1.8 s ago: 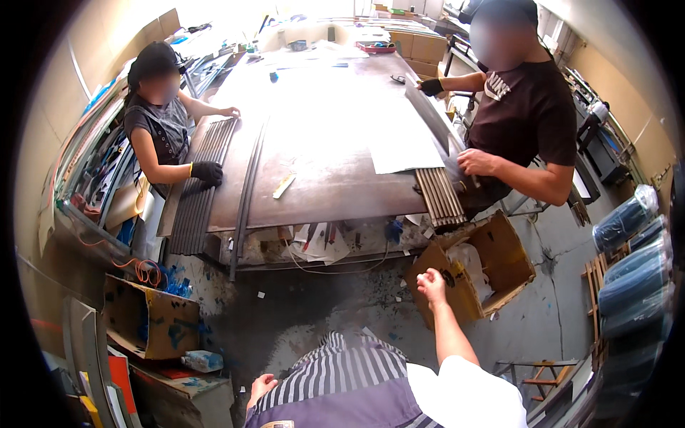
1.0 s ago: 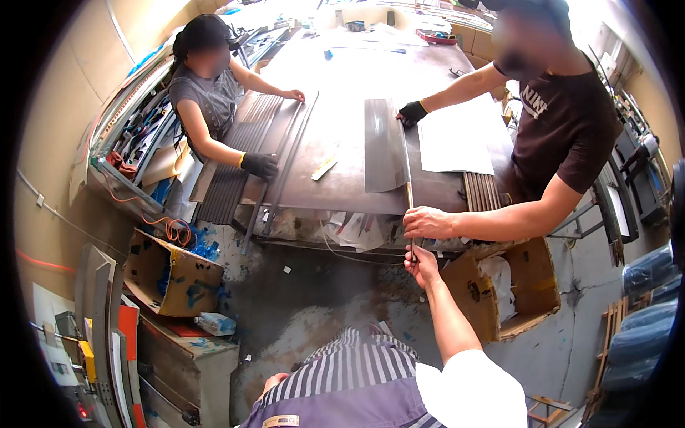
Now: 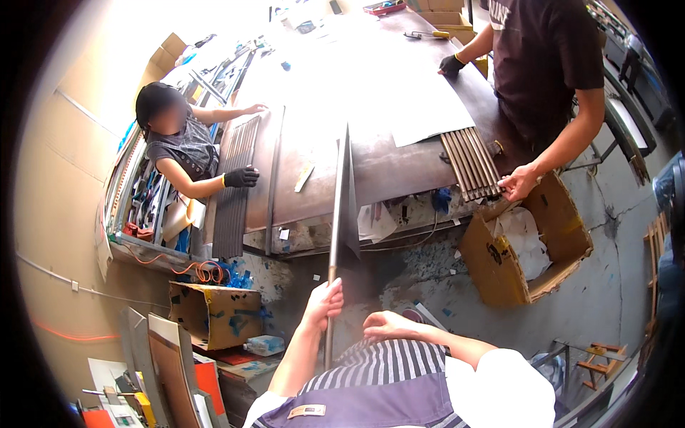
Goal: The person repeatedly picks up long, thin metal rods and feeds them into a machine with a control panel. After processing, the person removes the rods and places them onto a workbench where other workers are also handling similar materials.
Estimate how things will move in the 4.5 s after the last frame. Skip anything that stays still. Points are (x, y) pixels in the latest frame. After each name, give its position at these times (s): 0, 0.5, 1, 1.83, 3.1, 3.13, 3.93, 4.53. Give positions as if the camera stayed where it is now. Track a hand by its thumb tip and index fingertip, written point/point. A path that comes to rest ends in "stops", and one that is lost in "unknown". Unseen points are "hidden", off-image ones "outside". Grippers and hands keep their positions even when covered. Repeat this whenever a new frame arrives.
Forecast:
metal rod with black sheet wrap: (335, 235) (318, 226) (341, 213) (376, 179) (372, 179) (372, 179) (372, 172) (373, 160)
left hand: (340, 280)/(338, 290) (317, 316)/(314, 328) (338, 292)/(330, 304) (385, 230)/(385, 240) (380, 230)/(380, 242) stops
right hand: (366, 331)/(365, 329) (360, 250)/(341, 261) (385, 234)/(388, 227) (421, 201)/(426, 190) (378, 173)/(373, 168) (378, 173)/(374, 168) (379, 162)/(380, 156) (371, 167)/(365, 160)

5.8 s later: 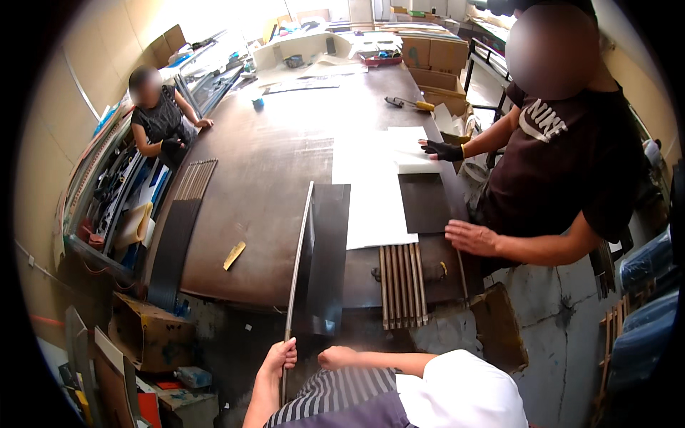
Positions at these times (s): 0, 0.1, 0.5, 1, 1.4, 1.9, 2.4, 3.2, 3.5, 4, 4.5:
metal rod with black sheet wrap: (295, 273) (295, 275) (296, 283) (297, 280) (293, 279) (295, 285) (224, 315) outside outside hidden hidden
left hand: (294, 338)/(289, 348) (295, 338)/(290, 350) (296, 338)/(292, 349) (295, 338)/(291, 351) (293, 340)/(289, 350) (302, 345)/(294, 353) (267, 409)/(268, 416) outside outside unknown
right hand: (323, 365)/(322, 364) (325, 366)/(324, 365) (326, 366)/(324, 365) (335, 238)/(334, 233) (320, 357)/(312, 355) (329, 337)/(319, 332) (302, 360)/(297, 358) (154, 423)/(147, 424) (140, 424)/(134, 424) unknown

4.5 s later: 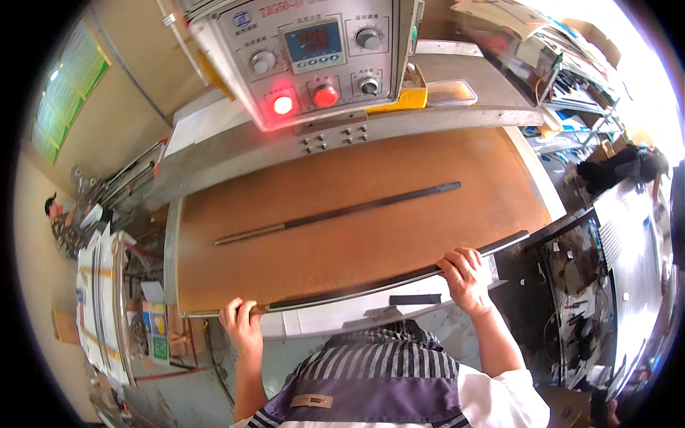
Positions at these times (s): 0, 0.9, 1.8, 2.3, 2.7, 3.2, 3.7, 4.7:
metal rod with black sheet wrap: (362, 290) (338, 164) (330, 162) (330, 162) (330, 162) (330, 162) hidden hidden
metal rod wrapped in black: (340, 212) (340, 212) (352, 249) (353, 247) (347, 249) (397, 287) (555, 352) (611, 359)
left hand: (256, 314)/(252, 306) (276, 189)/(268, 180) (314, 266)/(304, 249) (316, 263)/(309, 248) (331, 266)/(318, 250) (352, 306)/(341, 299) (488, 362)/(480, 365) (546, 323)/(544, 317)
right hand: (445, 274)/(442, 262) (381, 156)/(382, 154) (413, 123)/(420, 87) (401, 289)/(398, 267) (419, 315)/(419, 304) (404, 312)/(407, 303) (517, 371)/(536, 343) (557, 400)/(551, 406)

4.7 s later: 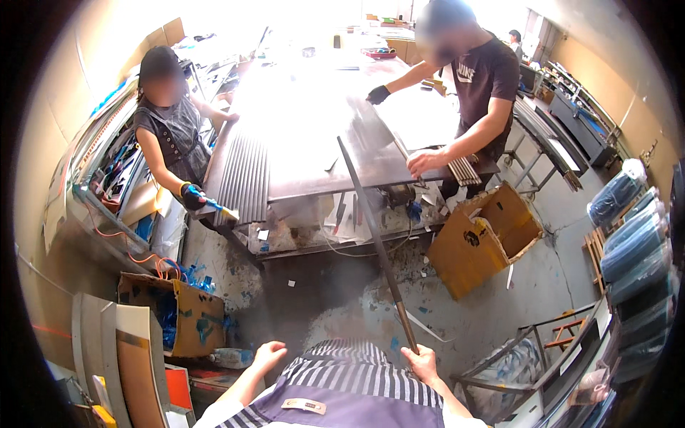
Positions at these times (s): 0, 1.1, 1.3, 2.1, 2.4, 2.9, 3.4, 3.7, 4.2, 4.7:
metal rod wrapped in black: (379, 246) (346, 165) (346, 165) (346, 165) (346, 165) (346, 165) hidden hidden hidden hidden
metal rod with black sheet: (398, 144) (398, 144) (393, 142) (366, 201) (331, 316) outside hidden hidden hidden hidden
left hand: (286, 352)/(283, 346) (340, 336)/(332, 335) (348, 318)/(342, 318) (366, 290)/(357, 302) (360, 410)/(354, 414) outside unknown
right hand: (403, 349)/(409, 357) (387, 202)/(392, 198) (408, 190)/(405, 198) (375, 270)/(370, 267) (332, 265)/(313, 258) (261, 420)/outside outside outside unknown

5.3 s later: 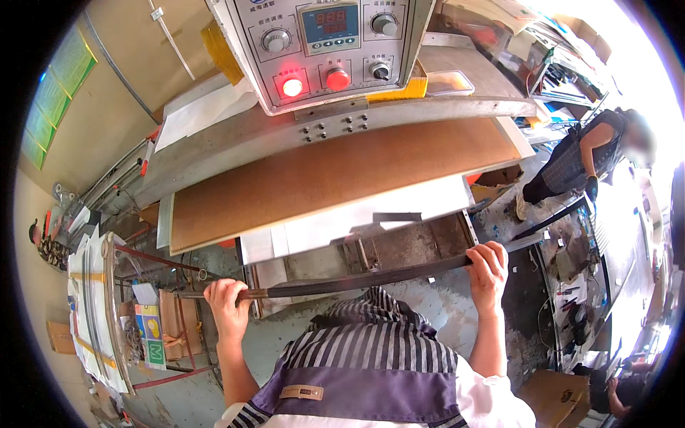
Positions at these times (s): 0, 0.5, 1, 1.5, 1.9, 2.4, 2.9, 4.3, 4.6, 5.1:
metal rod with black sheet wrap: hidden (331, 145) (331, 145) (331, 145) (357, 178) (367, 231) (355, 236) (618, 310) (642, 332) (626, 352)
metal rod with black sheet: (362, 281) (354, 247) (341, 176) (337, 149) (333, 145) (333, 145) (333, 145) (333, 145) (333, 145) hidden
left hand: (249, 296)/(244, 288) (256, 290)/(247, 281) (262, 221)/(257, 214) (268, 179)/(259, 170) (282, 240)/(264, 221) (316, 259)/(303, 239) (314, 257)/(302, 239) (534, 331)/(521, 333) (613, 368)/(601, 370) (561, 336)/(562, 331)
right hand: (466, 270)/(471, 252) (435, 236)/(434, 219) (396, 174)/(396, 162) (387, 146)/(389, 143) (399, 204)/(407, 186) (409, 152)/(414, 130) (408, 226)/(406, 199) (485, 374)/(497, 359) (527, 384)/(543, 371) (548, 403)/(543, 409)

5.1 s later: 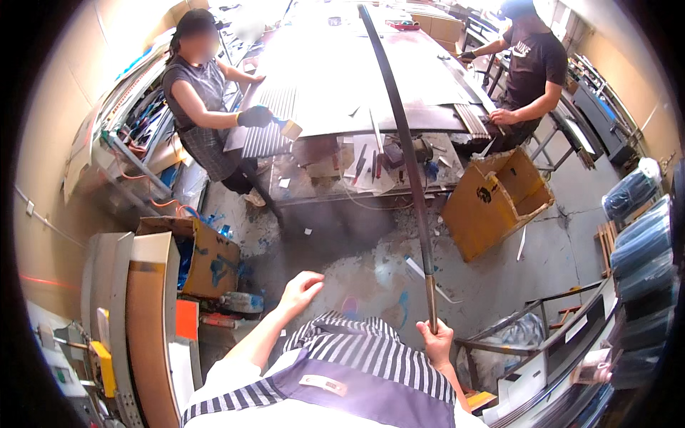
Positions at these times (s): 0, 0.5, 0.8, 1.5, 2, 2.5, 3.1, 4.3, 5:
metal rod with black sheet wrap: (412, 171) (417, 174) (399, 128) (374, 93) (376, 115) stops
metal rod with black sheet: (482, 98) (482, 98) (482, 98) (482, 98) (482, 98) (482, 98) (482, 98) (482, 98) (416, 119)
left hand: (322, 289)/(322, 280) (276, 311)/(276, 312) (312, 320)/(310, 322) (351, 330)/(346, 333) (357, 345)/(352, 347) (355, 379)/(351, 375) (367, 352)/(361, 347) (375, 336)/(370, 335) (394, 261)/(386, 263)
right hand: (417, 324)/(424, 332) (434, 270)/(441, 275) (410, 202)/(415, 207) (365, 155)/(376, 159) (361, 213)/(353, 205) outside (427, 333)/(398, 328) (468, 179)/(462, 183) (437, 148)/(433, 150)

